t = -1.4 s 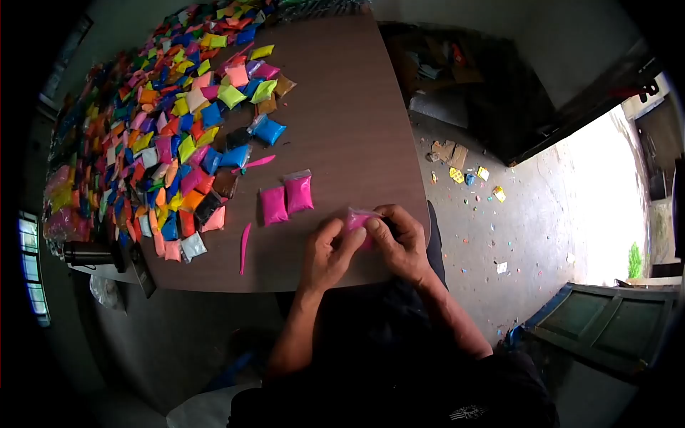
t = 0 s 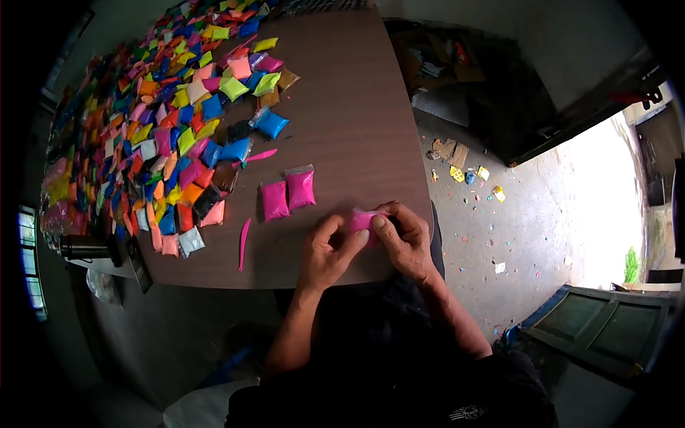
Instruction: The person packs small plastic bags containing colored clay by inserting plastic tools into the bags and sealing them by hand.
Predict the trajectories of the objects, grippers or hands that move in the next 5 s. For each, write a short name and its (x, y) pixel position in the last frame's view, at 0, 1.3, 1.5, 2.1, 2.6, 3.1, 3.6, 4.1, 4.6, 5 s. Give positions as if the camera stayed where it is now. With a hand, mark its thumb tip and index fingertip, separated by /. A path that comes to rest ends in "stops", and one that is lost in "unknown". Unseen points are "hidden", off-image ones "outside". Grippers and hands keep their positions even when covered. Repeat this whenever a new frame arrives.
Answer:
small bag of pink clay: (364, 225) (365, 239) (366, 235) (364, 234) (362, 229) (367, 220) (365, 211) (368, 207) (368, 215) (365, 220)
left hand: (363, 230)/(360, 232) (356, 226)/(355, 229) (353, 226)/(350, 229) (346, 224)/(346, 224) (361, 227)/(356, 226) (364, 229)/(360, 233) (371, 229)/(363, 224) (367, 230)/(360, 225) (372, 230)/(357, 226) (376, 232)/(362, 222)

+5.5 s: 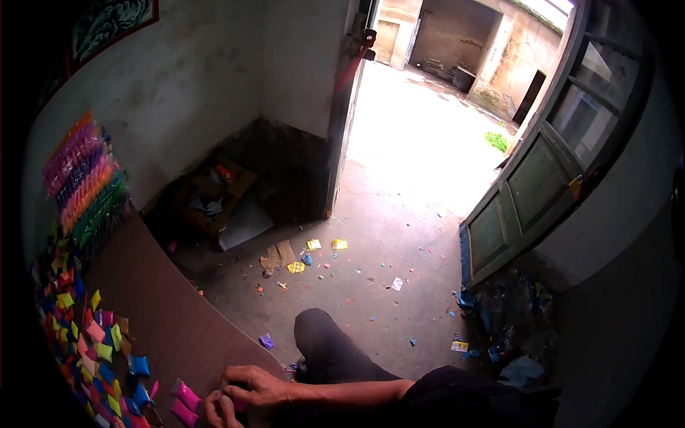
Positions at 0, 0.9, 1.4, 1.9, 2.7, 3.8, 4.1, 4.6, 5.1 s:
small bag of pink clay: (231, 400) (234, 403) (231, 401) (225, 393) (215, 385) (221, 388) (226, 395) (236, 402) (233, 403)

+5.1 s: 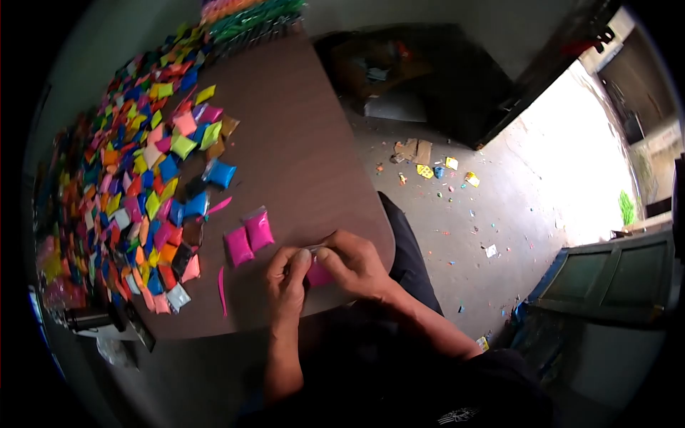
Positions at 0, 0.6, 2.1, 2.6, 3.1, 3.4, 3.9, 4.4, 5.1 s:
small bag of pink clay: (317, 269) (320, 267) (316, 255) (318, 249) (319, 243) (316, 242) (312, 246) (315, 255) (318, 264)
left hand: (303, 252)/(308, 257) (310, 256)/(313, 263) (322, 256)/(319, 253) (323, 260)/(321, 257) (323, 259)/(322, 261) (317, 256)/(315, 267) (311, 255)/(314, 258) stops
right hand: (322, 253)/(321, 249) (326, 249)/(327, 250) (327, 248)/(329, 244) (328, 242)/(327, 240) (325, 244)/(325, 234) (327, 248)/(325, 234) (324, 250)/(321, 235) (322, 252)/(321, 244) (326, 252)/(323, 250)

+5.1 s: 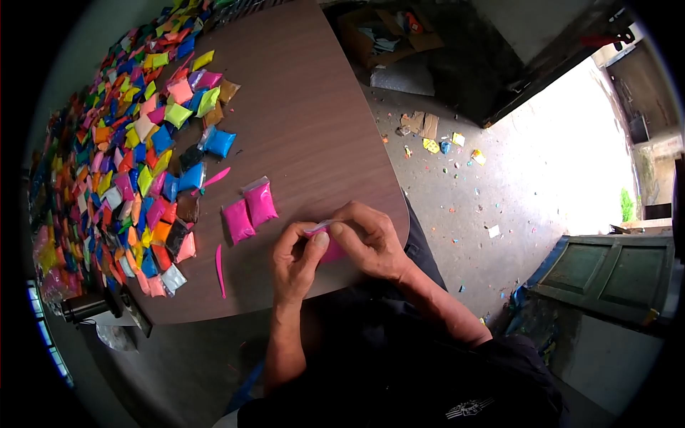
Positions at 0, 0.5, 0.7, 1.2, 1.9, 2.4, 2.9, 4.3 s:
left hand: (320, 232)/(321, 236) (319, 232)/(321, 235) (316, 229)/(318, 241) (318, 234)/(321, 237) (315, 237)/(317, 235) (304, 231)/(313, 234) (328, 244)/(326, 250) (320, 242)/(321, 242)
right hand: (337, 229)/(334, 226) (337, 230)/(336, 227) (338, 224)/(337, 223) (332, 227)/(332, 227) (340, 224)/(338, 223) (336, 220)/(338, 221) (347, 216)/(340, 221) (335, 229)/(333, 220)

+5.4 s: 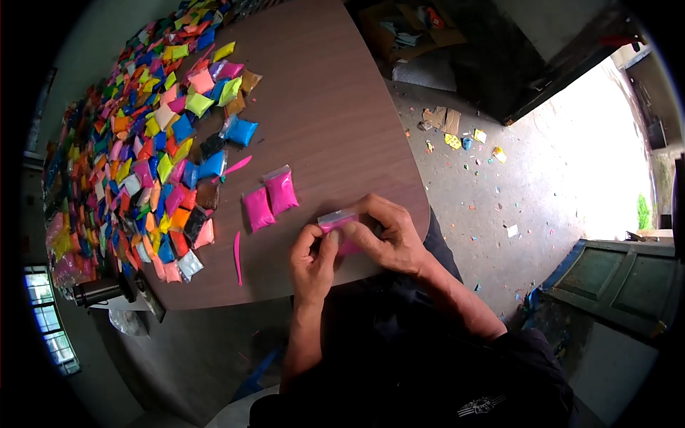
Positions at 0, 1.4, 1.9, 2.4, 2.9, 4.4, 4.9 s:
small bag of pink clay: (340, 230) (343, 218) (348, 222) (344, 233) (346, 241) (339, 227) (354, 238)
pink plastic sculpting knife: (237, 258) (237, 258) (237, 258) (237, 258) (237, 258) (331, 231) (347, 232)
left hand: (336, 231)/(334, 236) (344, 235)/(340, 230) (342, 236)/(342, 232) (339, 231)/(339, 232) (337, 230)/(339, 228) (324, 237)/(319, 234) (334, 235)/(331, 232)
right hand: (351, 225)/(349, 217) (352, 222)/(354, 204) (354, 223)/(355, 212) (352, 229)/(352, 221) (353, 231)/(349, 223) (362, 251)/(348, 239) (378, 261)/(362, 250)

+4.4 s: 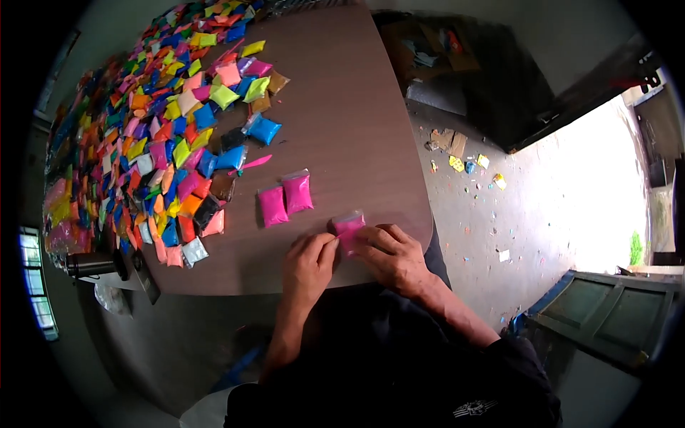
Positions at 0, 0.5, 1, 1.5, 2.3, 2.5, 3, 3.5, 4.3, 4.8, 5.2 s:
small bag of pink clay: (350, 232) (363, 244) stops
pink plastic sculpting knife: (340, 235) (360, 236) (366, 226) (345, 239) (370, 221) (378, 241) (362, 252) (359, 254) (378, 244) (359, 251) (355, 253)
left hand: (334, 241)/(330, 237) (345, 240)/(342, 236) (352, 230)/(348, 232) (331, 249)/(326, 250) (357, 224)/(354, 226) (360, 245)/(356, 245) (349, 258)/(343, 257) (346, 256)/(342, 256) (365, 247)/(359, 249) (351, 255)/(346, 256) (342, 259)/(335, 260)
right hand: (368, 256)/(357, 244) (381, 267)/(369, 256) (385, 274)/(371, 261) (384, 273)/(372, 261) (378, 272)/(370, 261) (381, 270)/(373, 261) (378, 269)/(373, 260) stops

